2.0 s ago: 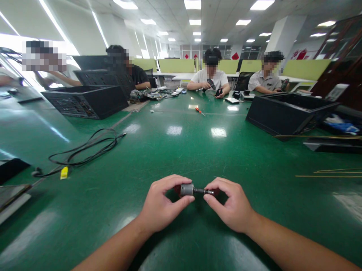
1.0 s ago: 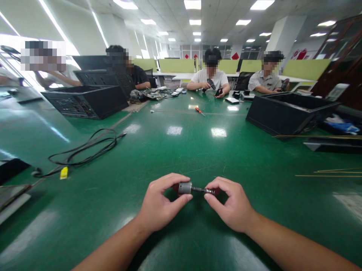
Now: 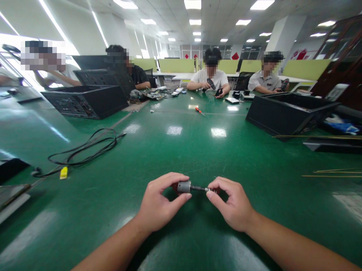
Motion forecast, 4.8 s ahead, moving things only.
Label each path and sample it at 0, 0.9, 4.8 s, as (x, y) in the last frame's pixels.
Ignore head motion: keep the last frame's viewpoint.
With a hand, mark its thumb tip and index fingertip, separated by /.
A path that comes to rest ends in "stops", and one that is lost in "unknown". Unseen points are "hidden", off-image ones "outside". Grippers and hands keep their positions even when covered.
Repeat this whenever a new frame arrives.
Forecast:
right hand: (208, 192)/(209, 196) (211, 192)/(210, 192) (218, 168)/(206, 192)

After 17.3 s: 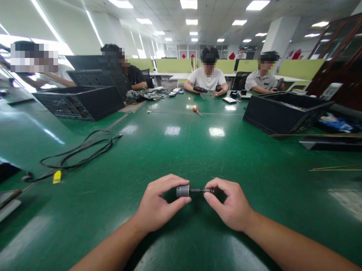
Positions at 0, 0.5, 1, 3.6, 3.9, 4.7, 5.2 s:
small metal coil spring: (209, 190) (211, 190) (212, 190) (203, 247) (206, 255) hidden hidden
gray cylindrical rotor with shaft and spring: hidden hidden hidden (47, 252) (47, 252) (47, 252) (125, 223)
left hand: (190, 197)/(191, 186) (189, 196)/(190, 185) (188, 196)/(189, 185) (166, 253)/(176, 229) (210, 251)/(229, 248) unknown
right hand: (206, 194)/(206, 196) (207, 193)/(207, 196) (208, 193)/(207, 197) (206, 266)/(193, 251) outside/(201, 262) (210, 253)/(181, 229) (213, 255)/(182, 232)

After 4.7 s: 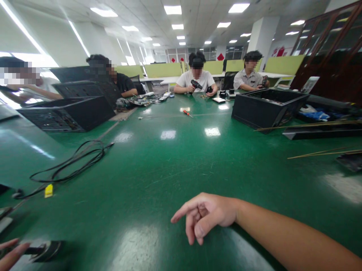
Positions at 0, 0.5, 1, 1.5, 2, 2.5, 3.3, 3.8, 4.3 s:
gray cylindrical rotor with shaft and spring: (45, 251) (116, 222) (158, 205) (185, 193) (181, 191) stops
right hand: (195, 241)/(171, 225) (197, 243)/(172, 228) (194, 201)/(184, 186) (202, 189)/(196, 176) (198, 195)/(190, 184) (192, 194)/(187, 190) (189, 197)/(186, 194) (190, 197)/(188, 197) (190, 196)/(189, 196)

